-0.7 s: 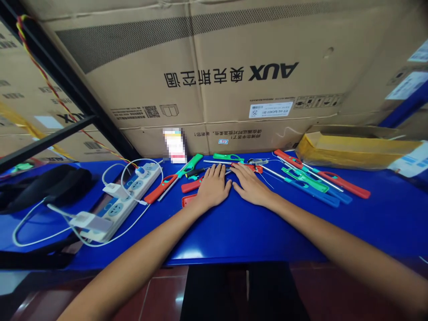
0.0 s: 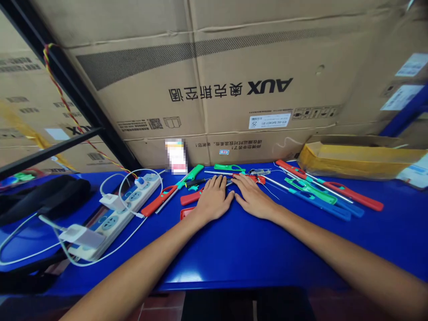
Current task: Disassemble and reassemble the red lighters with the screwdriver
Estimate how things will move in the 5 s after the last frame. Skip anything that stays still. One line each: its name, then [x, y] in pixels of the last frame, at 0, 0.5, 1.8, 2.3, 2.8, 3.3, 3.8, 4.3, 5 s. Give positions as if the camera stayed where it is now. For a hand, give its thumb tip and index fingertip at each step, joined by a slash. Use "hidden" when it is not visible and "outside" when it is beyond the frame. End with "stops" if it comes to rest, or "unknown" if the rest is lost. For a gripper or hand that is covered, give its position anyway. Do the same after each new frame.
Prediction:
black and yellow screwdriver: [194, 184] [194, 184] hidden [196, 180] [204, 167] [207, 162] [211, 165] [211, 168] [192, 162]
red lighter with teal trigger: [193, 196] [193, 196] [193, 196] [193, 196] [193, 196] [193, 196] [193, 196] [193, 196] [219, 197]
left hand: [234, 191]/[226, 178] [233, 188]/[229, 180] [213, 172]/[211, 181] [199, 181]/[201, 180] [202, 170]/[204, 167] [209, 159]/[207, 157] [214, 163]/[213, 159] [217, 166]/[212, 161] [197, 152]/[192, 153]
right hand: [235, 194]/[229, 182] [236, 194]/[229, 181] [245, 188]/[241, 184] [245, 189]/[239, 182] [240, 190]/[234, 185] [231, 192]/[228, 190] [232, 187]/[233, 190] [229, 192]/[222, 186] [243, 179]/[235, 181]

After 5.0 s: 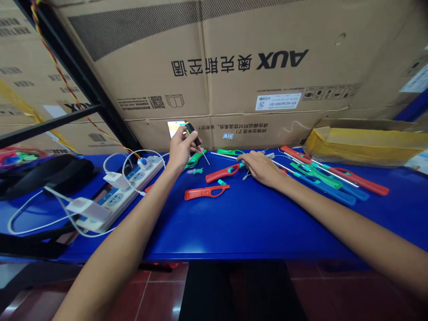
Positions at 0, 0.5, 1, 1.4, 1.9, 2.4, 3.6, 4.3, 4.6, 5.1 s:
black and yellow screwdriver: [195, 140] [205, 146] [207, 149] [204, 148] [203, 150] [201, 149] [205, 151] [204, 149] [201, 149] [196, 147]
left hand: [200, 131]/[195, 133] [213, 146]/[207, 143] [214, 151]/[208, 147] [210, 156]/[215, 135] [205, 141]/[213, 138] [210, 138]/[203, 141] [210, 139]/[205, 143] [206, 135]/[210, 138] [209, 135]/[204, 139] [198, 131]/[199, 132]
right hand: [246, 162]/[238, 164] [238, 172]/[232, 169] [238, 171]/[232, 168] [238, 170]/[233, 167] [238, 170]/[234, 167] [238, 170]/[234, 167] [239, 171]/[233, 167] [239, 170]/[233, 167] [239, 171]/[233, 166] [219, 178]/[215, 171]

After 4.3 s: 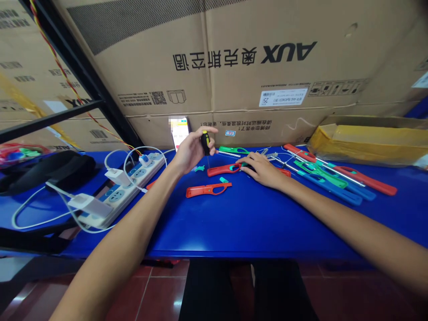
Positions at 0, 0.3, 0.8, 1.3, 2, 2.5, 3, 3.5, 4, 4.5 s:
black and yellow screwdriver: [206, 146] [203, 146] [198, 144] [200, 143] [207, 143] [218, 150] [220, 151] [208, 138] [200, 141] [210, 149]
red lighter with teal trigger: [225, 169] [225, 169] [218, 170] [222, 168] [208, 173] stops
red lighter with long metal nozzle: [299, 152] [299, 152] [299, 152] [299, 152] [299, 152] [299, 152] [282, 149] [264, 145] [231, 175] [232, 174]
left hand: [208, 131]/[213, 135] [212, 131]/[207, 135] [201, 127]/[201, 128] [201, 134]/[199, 127] [210, 135]/[200, 133] [227, 149]/[216, 146] [226, 150]/[218, 147] [211, 131]/[199, 132] [207, 124]/[199, 128] [221, 139]/[212, 138]
right hand: [241, 168]/[235, 165] [241, 168]/[235, 164] [221, 176]/[217, 169] [227, 173]/[224, 166] [247, 155]/[242, 153] [246, 144]/[237, 141] unknown

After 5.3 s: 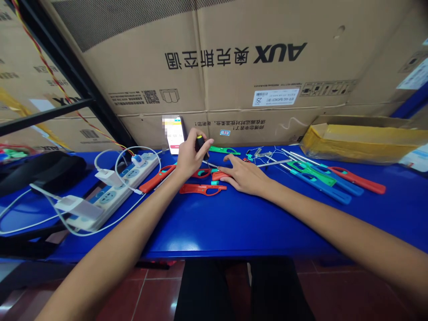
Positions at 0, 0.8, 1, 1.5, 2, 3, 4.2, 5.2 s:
black and yellow screwdriver: [203, 151] [201, 145] [203, 147] [205, 147] [213, 150] stops
left hand: [212, 140]/[205, 141] [209, 134]/[200, 136] [211, 136]/[202, 137] [211, 138]/[207, 137] [214, 144]/[220, 136] [209, 135]/[217, 138] [208, 135]/[213, 141] [211, 135]/[211, 140]

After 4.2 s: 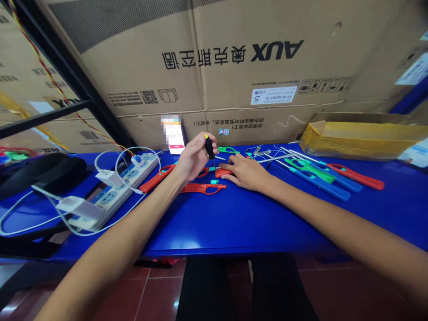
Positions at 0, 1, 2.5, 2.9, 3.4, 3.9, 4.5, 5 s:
left hand: [206, 134]/[212, 140] [209, 134]/[209, 139] [213, 137]/[207, 142] [214, 137]/[211, 141] [214, 138]/[207, 141] [214, 139]/[206, 142] [206, 132]/[210, 134] [203, 130]/[212, 133]

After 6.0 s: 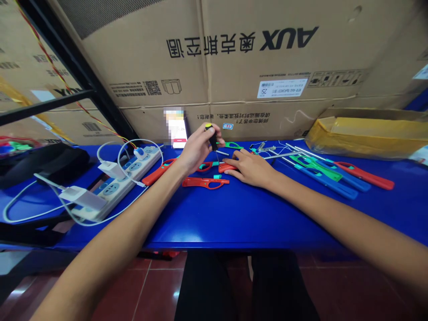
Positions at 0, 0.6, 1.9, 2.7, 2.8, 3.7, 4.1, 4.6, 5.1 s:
black and yellow screwdriver: [213, 141] [209, 145] [206, 145] [201, 138] [200, 137] [216, 149] stops
red lighter with long metal nozzle: [231, 168] [231, 168] [230, 168] [231, 167] [231, 164] [238, 147] [238, 143] [236, 146] [235, 145]
left hand: [216, 129]/[215, 132] [221, 134]/[213, 132] [215, 127]/[209, 131] [213, 124]/[209, 130] [220, 133]/[215, 134] [229, 150]/[231, 150] [229, 145]/[227, 146] [226, 146]/[227, 148] [224, 145]/[226, 145]
right hand: [225, 171]/[223, 162] [225, 172]/[224, 162] [226, 171]/[223, 162] [226, 170]/[224, 161] [227, 167]/[226, 159] [236, 151]/[233, 145] [237, 148]/[233, 138] stops

